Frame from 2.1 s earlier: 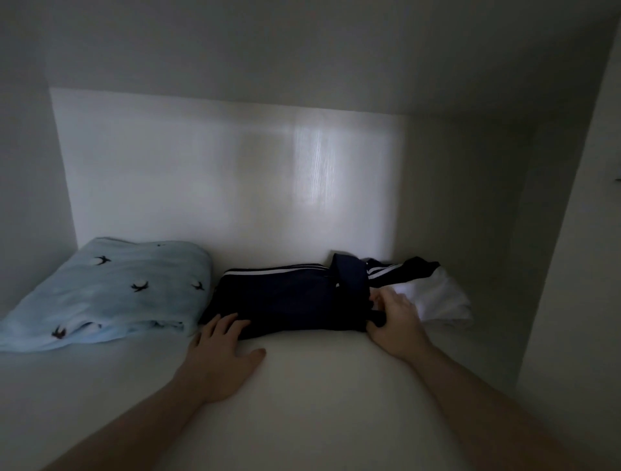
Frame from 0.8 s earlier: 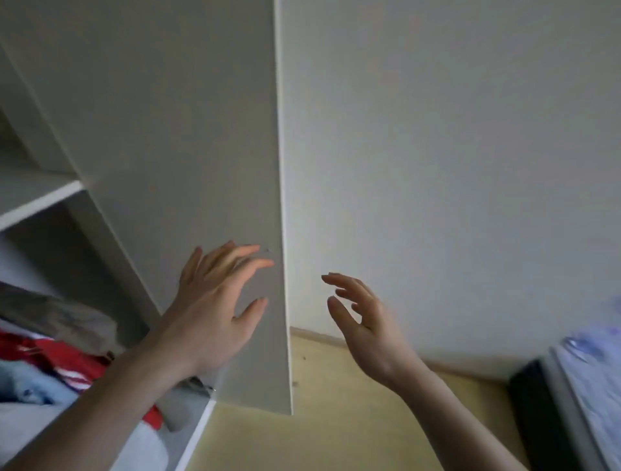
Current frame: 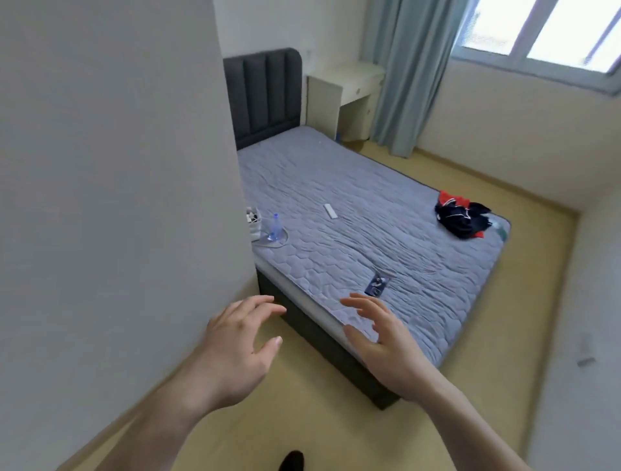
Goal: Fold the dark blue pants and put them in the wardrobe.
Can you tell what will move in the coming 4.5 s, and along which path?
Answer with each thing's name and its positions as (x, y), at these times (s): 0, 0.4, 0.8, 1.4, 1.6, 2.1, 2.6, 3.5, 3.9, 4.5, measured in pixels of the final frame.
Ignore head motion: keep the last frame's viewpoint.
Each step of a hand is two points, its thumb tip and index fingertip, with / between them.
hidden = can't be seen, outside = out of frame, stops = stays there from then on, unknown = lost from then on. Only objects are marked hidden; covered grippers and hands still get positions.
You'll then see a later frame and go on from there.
dark blue pants with white stripes: (462, 219) (462, 219) (462, 219) (462, 219) (462, 219) (462, 219) (462, 219) (462, 219) (467, 212) (524, 187)
red shirt: (453, 200) (453, 200) (453, 200) (453, 200) (453, 200) (453, 200) (453, 200) (453, 200) (453, 200) (511, 191)
left hand: (281, 333)/(287, 308) (420, 273)/(428, 258) (537, 251)/(536, 240) (567, 200)/(558, 197) (565, 187)/(559, 183) (552, 175)/(548, 171) (538, 169)/(529, 167) (479, 200)/(470, 196) (486, 210)/(479, 208) (518, 187)/(502, 176)
right hand: (345, 323)/(339, 300) (481, 293)/(483, 274) (582, 267)/(579, 251) (615, 202)/(609, 191) (612, 190)/(607, 180) (592, 176)/(586, 170) (559, 177)/(549, 174) (474, 213)/(468, 207) (470, 213)/(475, 213) (530, 153)/(536, 149)

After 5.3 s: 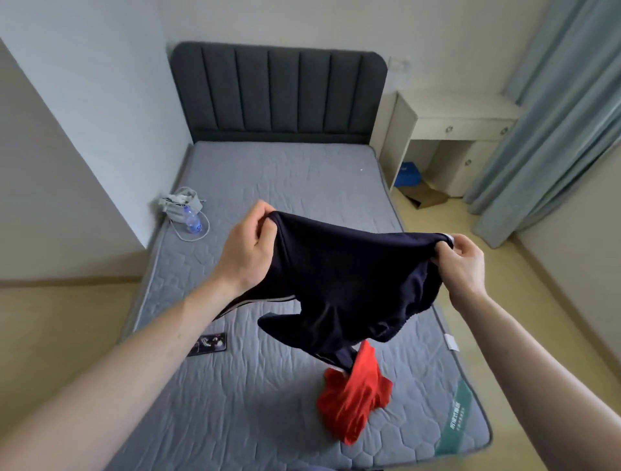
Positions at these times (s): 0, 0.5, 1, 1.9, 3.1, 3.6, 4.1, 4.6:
dark blue pants with white stripes: (344, 282) (247, 289) (263, 268) (282, 292) (284, 369) (260, 379) (278, 380) (283, 210)
left hand: (268, 218)/(274, 228) (286, 140)/(294, 155) (261, 124)/(266, 140) (182, 235)/(172, 245) (272, 346)/(269, 353) (207, 357)/(207, 347) (217, 366)/(220, 361) (225, 120)/(232, 122)
right hand: (439, 247)/(433, 243) (254, 336)/(276, 292) (297, 271)/(323, 257) (320, 307)/(321, 294) (333, 378)/(323, 320) (313, 356)/(306, 357) (328, 337)/(319, 338) (362, 129)/(353, 140)

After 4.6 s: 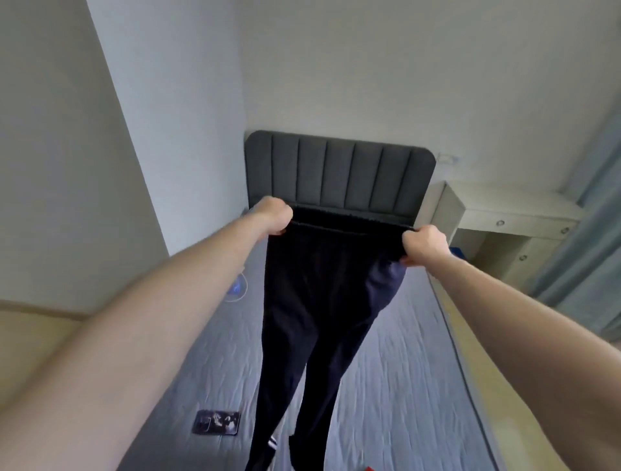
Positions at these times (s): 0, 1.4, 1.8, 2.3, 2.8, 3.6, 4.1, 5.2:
dark blue pants with white stripes: (322, 301) (321, 421) (320, 433) (329, 431) (341, 432) (344, 426) (348, 425) (349, 408)
left hand: (283, 217)/(288, 219) outside outside outside outside (339, 441)/(331, 430) (352, 439)/(356, 440) (336, 411)/(295, 389)
right hand: (412, 240)/(402, 248) outside outside outside outside outside outside (369, 405)/(364, 405)

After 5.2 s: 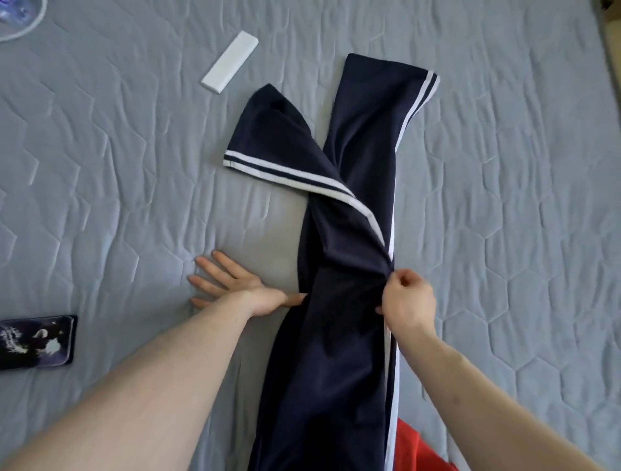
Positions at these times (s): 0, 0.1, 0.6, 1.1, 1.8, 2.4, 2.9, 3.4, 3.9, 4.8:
dark blue pants with white stripes: (344, 286) (347, 281) (344, 274) (347, 253) (347, 269) (338, 338) (333, 373) (328, 391) outside (317, 394)
left hand: (313, 295)/(211, 253) (316, 295)/(213, 253) (313, 288)/(211, 251) (315, 288)/(208, 252) (315, 293)/(211, 251) (273, 347)/(214, 300) outside outside outside (218, 387)/(256, 396)
right hand: (398, 279)/(385, 280) (398, 277)/(395, 257) (299, 184)/(294, 148) (399, 103)/(386, 120) (368, 244)/(397, 244) (356, 380)/(369, 379) outside outside outside (416, 432)/(388, 432)

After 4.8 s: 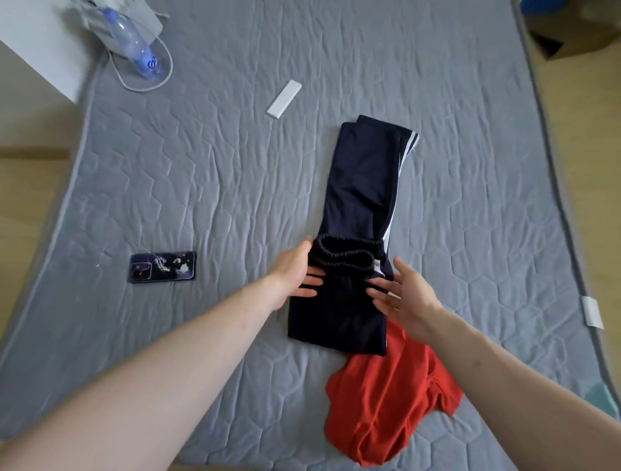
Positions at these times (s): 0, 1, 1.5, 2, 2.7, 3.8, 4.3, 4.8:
dark blue pants with white stripes: (349, 248) (351, 244) (345, 321) (337, 363) (348, 309) (350, 281) (348, 276) (323, 291)
left hand: (310, 236)/(320, 255) (312, 311)/(304, 314) (301, 418)/(288, 426) (277, 440)/(261, 429) (308, 345)/(303, 309) (336, 218)/(328, 219) (327, 255)/(320, 256) (286, 269)/(245, 252)
right hand: (392, 260)/(381, 270) (352, 316)/(365, 318) (356, 427)/(360, 427) (364, 466)/(382, 445) (390, 337)/(378, 341) (383, 245)/(401, 237) (363, 267)/(373, 257) (358, 305)/(397, 297)

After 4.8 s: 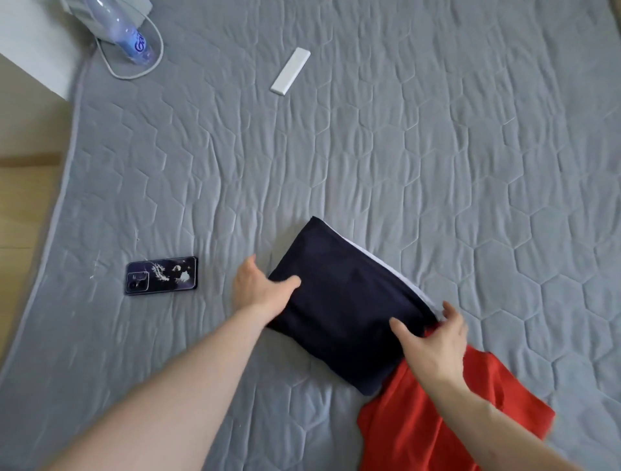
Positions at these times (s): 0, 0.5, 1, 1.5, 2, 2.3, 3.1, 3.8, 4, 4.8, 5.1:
dark blue pants with white stripes: (347, 303) (347, 317) outside hidden hidden hidden hidden hidden hidden hidden hidden
left hand: (299, 277)/(250, 257) (307, 300)/(299, 279) outside unknown
right hand: (393, 321)/(444, 307) (393, 335)/(408, 324) outside unknown

